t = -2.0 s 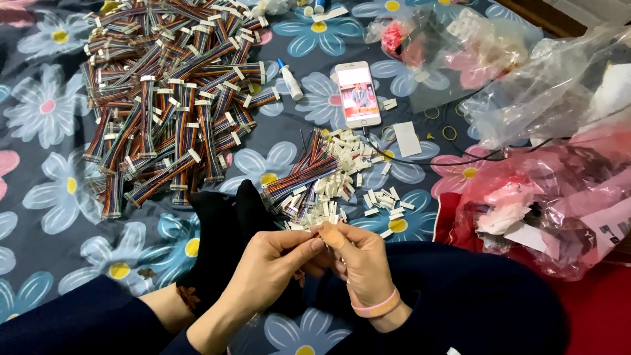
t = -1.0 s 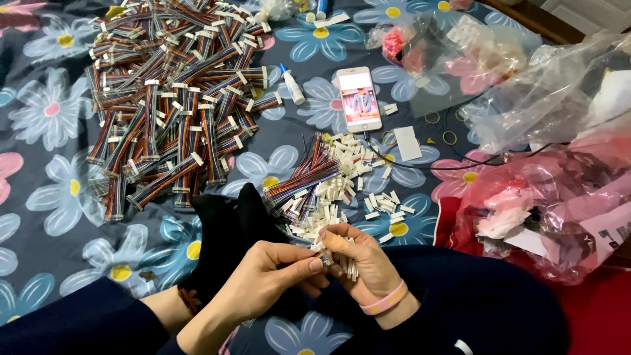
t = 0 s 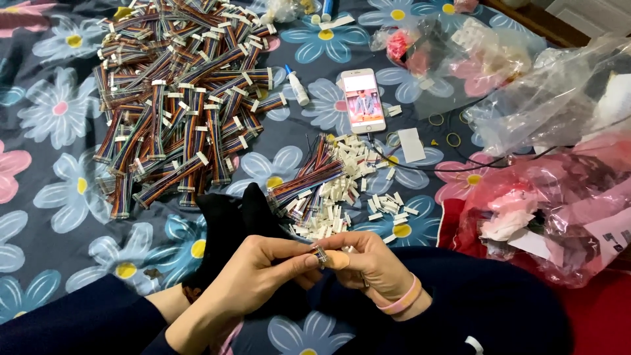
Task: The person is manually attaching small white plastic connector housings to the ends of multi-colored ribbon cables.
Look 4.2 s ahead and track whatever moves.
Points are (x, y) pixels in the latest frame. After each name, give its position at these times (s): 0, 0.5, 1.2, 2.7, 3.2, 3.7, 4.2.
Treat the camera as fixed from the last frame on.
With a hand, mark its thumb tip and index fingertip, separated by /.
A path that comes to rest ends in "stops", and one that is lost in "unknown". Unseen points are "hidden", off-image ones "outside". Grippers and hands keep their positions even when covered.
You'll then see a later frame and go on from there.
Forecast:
multi-colored ribbon cable: (284, 279) (298, 291) (264, 274) stops
handful of white connector housings: (353, 266) (348, 262) (347, 260) (348, 248) (345, 249) (341, 252) (343, 254)
white connector housing: (317, 248) (328, 236) (325, 250) (319, 254) stops
left hand: (316, 260)/(330, 259) (344, 280)/(345, 296) (318, 256)/(314, 272) (311, 262)/(309, 273) (308, 264)/(310, 275) (308, 264)/(301, 282) (308, 260)/(298, 285)
right hand: (325, 253)/(313, 249) (334, 233)/(334, 226) (335, 248)/(322, 239) (322, 254)/(317, 242) (319, 254)/(317, 248) stops

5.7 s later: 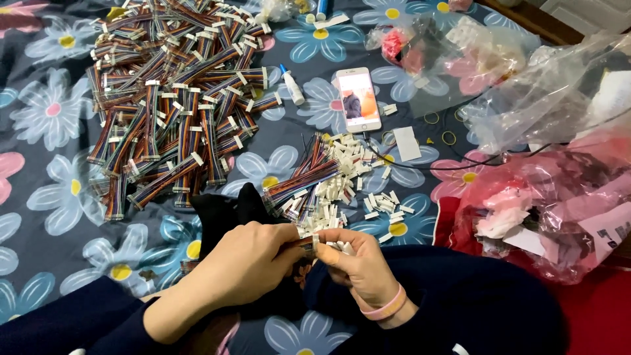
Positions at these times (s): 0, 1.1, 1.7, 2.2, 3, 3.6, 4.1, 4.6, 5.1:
multi-colored ribbon cable: (264, 256) (264, 261) (258, 260) (256, 262) (152, 177) stops
multi-colored ribbon cable: hidden hidden hidden hidden (303, 178) (304, 176) (316, 190) (299, 197) (281, 199)
handful of white connector housings: (341, 248) (341, 246) (340, 249) (338, 247) (342, 256) (338, 256) (331, 269) hidden hidden
white connector housing: (315, 242) (314, 245) (315, 245) (312, 245) (230, 186) (170, 142) stops
left hand: (302, 249)/(285, 257) (298, 245)/(299, 258) (304, 245)/(287, 257) (300, 249)/(285, 254) (235, 163)/(235, 156) (288, 181)/(277, 190) (310, 221)/(313, 208) (312, 235)/(326, 233) (301, 205)/(310, 220)
right hand: (316, 247)/(313, 240) (319, 248)/(316, 244) (315, 248)/(317, 247) (314, 249)/(314, 245) (328, 224)/(314, 232) (321, 225)/(309, 229) (307, 239)/(312, 254) (309, 250)/(320, 262) (301, 249)/(326, 268)

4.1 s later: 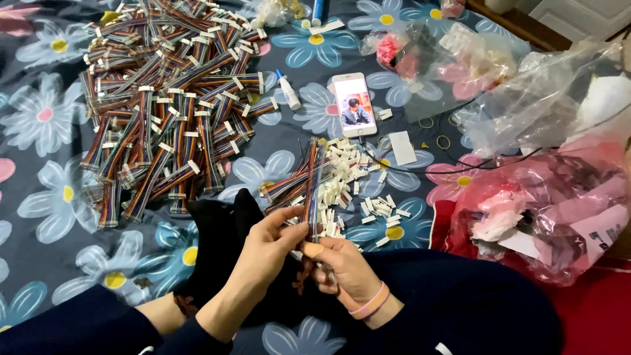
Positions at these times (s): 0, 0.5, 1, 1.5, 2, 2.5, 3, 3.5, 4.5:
multi-colored ribbon cable: (314, 195) (296, 202) (279, 205) (278, 208) (279, 198) (281, 206) (279, 212) (270, 275) (282, 301)
handful of white connector housings: (328, 274) hidden hidden hidden (329, 255) (330, 259) (330, 261) (335, 257) (344, 248)
left hand: (306, 226)/(310, 213) (309, 240)/(323, 238) (298, 211)/(307, 225) (292, 205)/(300, 216) (310, 240)/(317, 239) (306, 236)/(316, 239) (283, 204)/(297, 208) (296, 233)/(301, 244) (317, 261)/(315, 278)
right hand: (304, 244)/(309, 259) (306, 255)/(318, 267) (298, 255)/(323, 273) (300, 253)/(319, 272) (305, 254)/(322, 268) (302, 257)/(332, 275) (300, 262)/(321, 275) (313, 241)/(318, 262) (315, 237)/(302, 245)

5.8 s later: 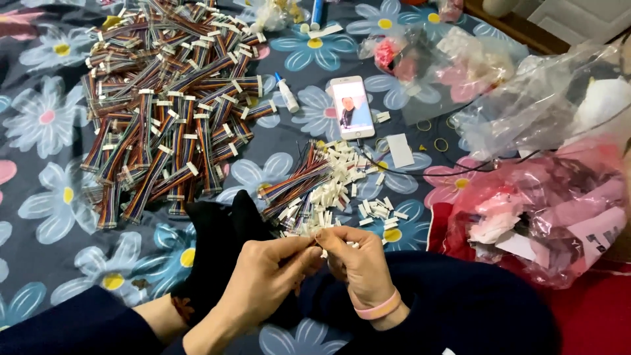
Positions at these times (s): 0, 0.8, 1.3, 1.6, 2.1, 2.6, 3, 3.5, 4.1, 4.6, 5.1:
multi-colored ribbon cable: (288, 281) (273, 290) (268, 292) (264, 295) (265, 296) (251, 291) (246, 288) stops
handful of white connector housings: (347, 248) (332, 269) (334, 278) (331, 279) (340, 281) (348, 274) stops
white connector housing: hidden (309, 243) (302, 249) (300, 250) (304, 256) (310, 257) (310, 261) stops
left hand: (319, 251)/(317, 268) (307, 262)/(319, 267) (298, 262)/(313, 260) (296, 260)/(310, 262) (300, 267)/(314, 267) (299, 269)/(295, 285) (301, 271)/(294, 284) (299, 272)/(298, 283) (293, 277)/(297, 286) (299, 271)/(298, 284) (298, 273)/(294, 287)
right hand: (320, 230)/(315, 242) (314, 242)/(301, 236) (308, 249)/(299, 243) (310, 254)/(296, 245) (305, 254)/(300, 257) (318, 255)/(303, 248) (319, 258)/(304, 251) (318, 265)/(305, 250) (316, 268)/(305, 252) (318, 268)/(305, 252) (313, 269)/(300, 251)

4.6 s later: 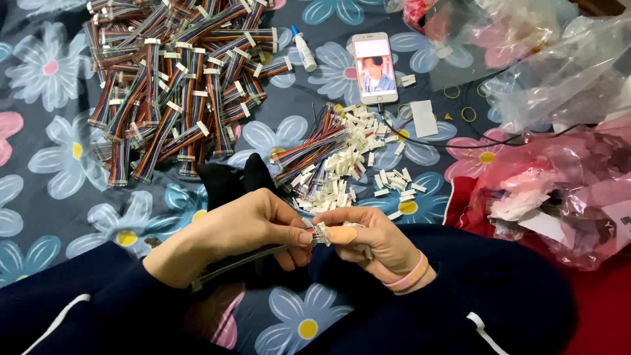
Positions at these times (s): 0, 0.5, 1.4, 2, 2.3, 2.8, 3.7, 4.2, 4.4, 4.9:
handful of white connector housings: (363, 248) (361, 248) (350, 234) stops
left hand: (314, 240)/(312, 252) (313, 242)/(308, 255) (311, 253)/(306, 263) (311, 246)/(309, 255) (312, 250)/(306, 260) stops
right hand: (332, 238)/(319, 221) (328, 238)/(314, 220) (319, 240)/(314, 230) stops

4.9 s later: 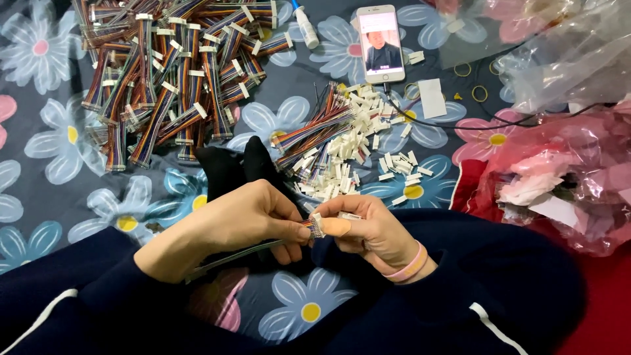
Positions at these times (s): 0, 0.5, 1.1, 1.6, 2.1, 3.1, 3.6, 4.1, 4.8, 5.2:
multi-colored ribbon cable: (251, 250) (250, 249) (253, 247) (253, 246) (258, 231) (255, 235) (259, 236) (189, 99) stops
multi-colored ribbon cable: hidden hidden hidden hidden hidden hidden hidden (313, 129) (310, 170) (320, 174)
handful of white connector housings: (349, 217) (350, 216) (345, 220) (344, 224) (346, 216) (342, 220) (343, 220) (342, 226) (328, 237) (315, 240)
white connector housing: (318, 225) (319, 223) (314, 216) (314, 222) (318, 211) (314, 209) (314, 209) (220, 63) stops
left hand: (311, 236)/(307, 247) (310, 233)/(309, 241) (309, 230)/(307, 239) (301, 228)/(305, 245) (312, 218)/(297, 240) (304, 215)/(293, 231) (307, 218)/(288, 232) (292, 140)/(280, 133) (294, 176)/(287, 192) (299, 187)/(307, 213)
right hand: (322, 226)/(317, 216) (322, 224)/(318, 216) (313, 222)/(315, 214) (308, 223)/(311, 216) (317, 214)/(320, 213) (316, 211)/(314, 209) (317, 210)/(314, 207) (330, 185)/(317, 196) (302, 199)/(303, 219) (304, 212)/(317, 228)

